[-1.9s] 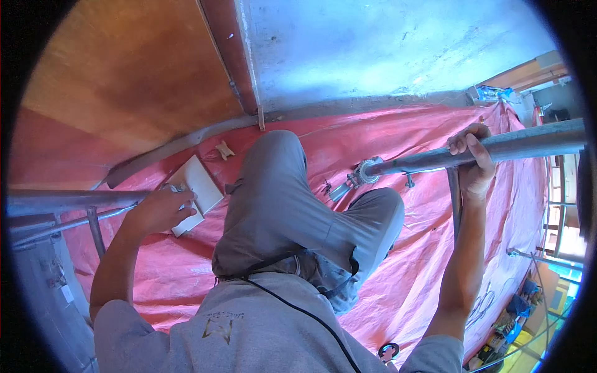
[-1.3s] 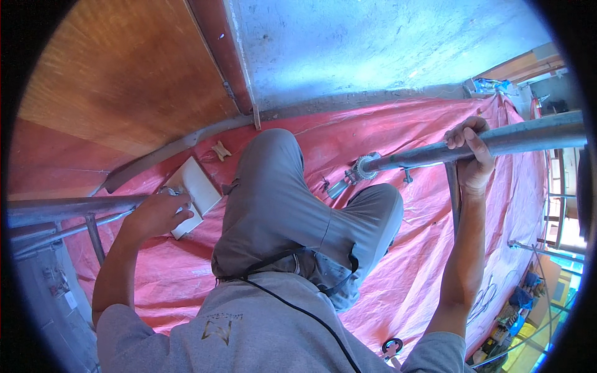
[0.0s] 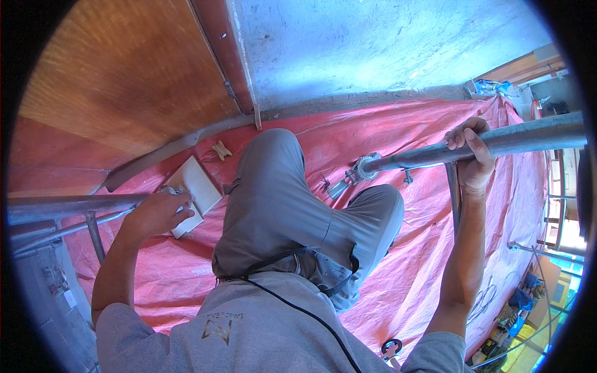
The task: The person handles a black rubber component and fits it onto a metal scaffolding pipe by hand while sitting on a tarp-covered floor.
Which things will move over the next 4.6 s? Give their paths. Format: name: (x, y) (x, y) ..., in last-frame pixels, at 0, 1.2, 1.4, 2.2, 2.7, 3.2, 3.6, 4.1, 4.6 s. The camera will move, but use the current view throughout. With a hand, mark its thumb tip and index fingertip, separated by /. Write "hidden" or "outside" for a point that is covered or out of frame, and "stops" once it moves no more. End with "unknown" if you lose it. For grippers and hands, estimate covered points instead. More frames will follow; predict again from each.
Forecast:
right hand: (470, 135)/(466, 126) (470, 135)/(468, 127) (467, 131)/(464, 122) (466, 131)/(462, 122) (453, 122)/(449, 116) (457, 126)/(452, 115) (451, 125)/(448, 117) (451, 125)/(450, 117) (445, 118)/(441, 118)

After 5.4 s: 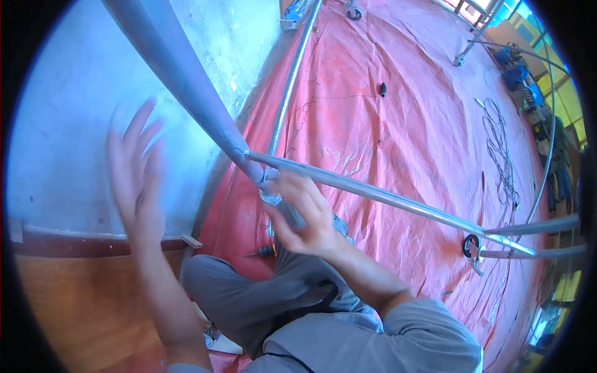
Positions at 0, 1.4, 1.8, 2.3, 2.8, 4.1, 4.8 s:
left hand: (154, 145)/(128, 106) (173, 64)/(189, 71) (148, 102)/(163, 95) (129, 112)/(142, 108) (151, 103)/(162, 86) (146, 101)/(153, 112) (141, 113)/(143, 95)
right hand: (274, 208)/(274, 189) (297, 151)/(298, 152) (288, 127)/(292, 129) (289, 122)/(291, 123) (310, 168)/(311, 170) (371, 148)/(375, 146) (318, 280)/(315, 279)

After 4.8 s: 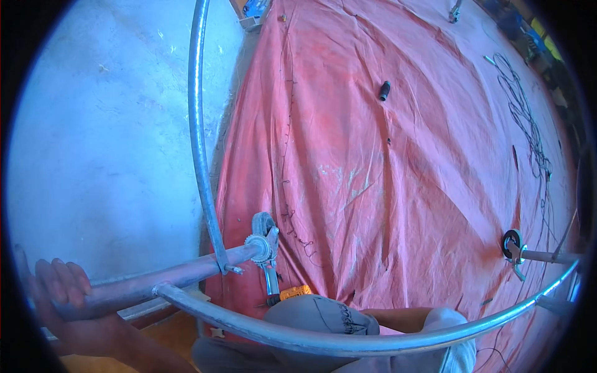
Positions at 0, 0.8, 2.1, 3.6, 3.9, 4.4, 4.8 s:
black cylindrical spool-like component: (384, 90) (384, 90) hidden (181, 166) (162, 163) (173, 159) (171, 162)
left hand: (49, 281)/(40, 264) (48, 276)/(44, 268) (62, 257)/(64, 258) (86, 201)/(97, 169) (99, 192)/(110, 149) (103, 196)/(124, 149) (95, 201)/(121, 145)
right hand: (340, 317)/(338, 314) (387, 148)/(387, 143) unknown

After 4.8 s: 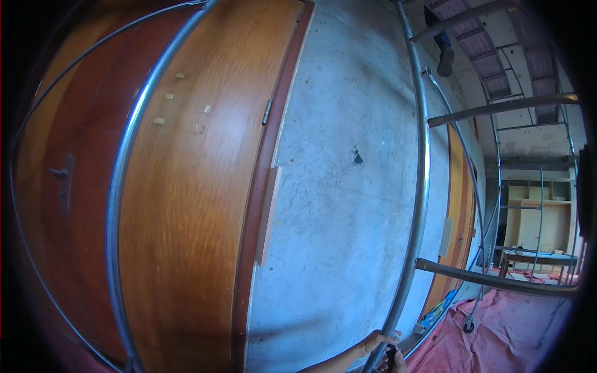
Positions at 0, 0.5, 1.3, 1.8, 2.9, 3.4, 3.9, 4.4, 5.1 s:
black cylindrical spool-like component: (391, 354) (392, 351) (395, 344) (406, 355) (399, 370) outside outside outside outside
left hand: (396, 340)/(400, 338) (394, 345)/(396, 345) (397, 342)/(398, 342) (390, 342)/(395, 337) (399, 358)/outside (369, 335)/(368, 336) outside outside outside
right hand: (401, 350)/(390, 348) outside (398, 354)/(402, 347) (408, 363)/(407, 363) outside outside/(411, 371) outside outside outside

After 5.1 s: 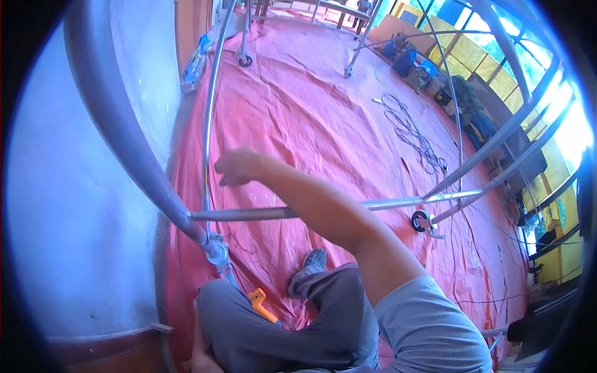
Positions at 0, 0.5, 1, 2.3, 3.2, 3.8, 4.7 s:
black cylindrical spool-like component: (180, 236) (168, 177) (219, 158) (288, 88) (258, 81) (292, 121) (280, 97)
left hand: (197, 291)/(195, 289) (174, 182)/(170, 179) (220, 153)/(223, 153) (293, 88)/(281, 72) (260, 77)/(253, 72) (295, 112)/(290, 102) (277, 83)/(275, 84)
right hand: (223, 186)/(224, 176) (219, 177)/(216, 161) (230, 161)/(226, 144) (301, 93)/(297, 83) (287, 134)/(277, 135) (308, 100)/(302, 103) (290, 112)/(286, 116)

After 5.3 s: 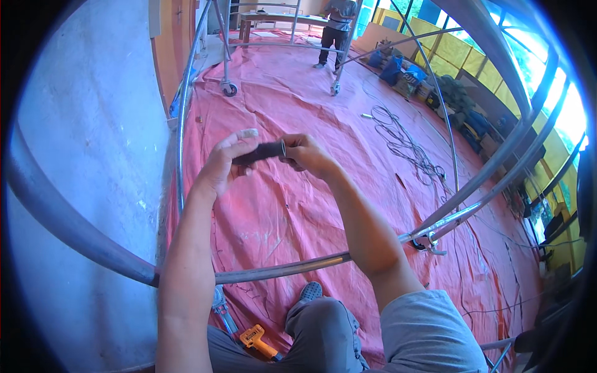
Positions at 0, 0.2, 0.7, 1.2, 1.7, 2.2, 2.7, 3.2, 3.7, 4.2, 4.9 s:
black cylindrical spool-like component: (260, 153) (243, 144) (252, 143) (252, 159) (258, 181) (248, 150) (258, 162) (261, 167) (256, 163) (241, 158) (256, 166)
left hand: (252, 143)/(253, 135) (240, 140)/(232, 130) (246, 140)/(243, 131) (257, 160)/(251, 140) (253, 168)/(254, 159) (239, 142)/(236, 136) (249, 150)/(252, 139) (256, 154)/(255, 145) (250, 152)/(248, 141) (248, 152)/(242, 139) (249, 154)/(250, 144)
right hand: (272, 151)/(271, 154) (262, 166)/(257, 167) (265, 161)/(262, 164) (263, 173)/(263, 175) (263, 173)/(265, 176) (255, 178)/(254, 179) (278, 150)/(273, 154) (276, 148)/(267, 149) (264, 153)/(261, 157) (261, 164)/(256, 169) (272, 149)/(266, 154)

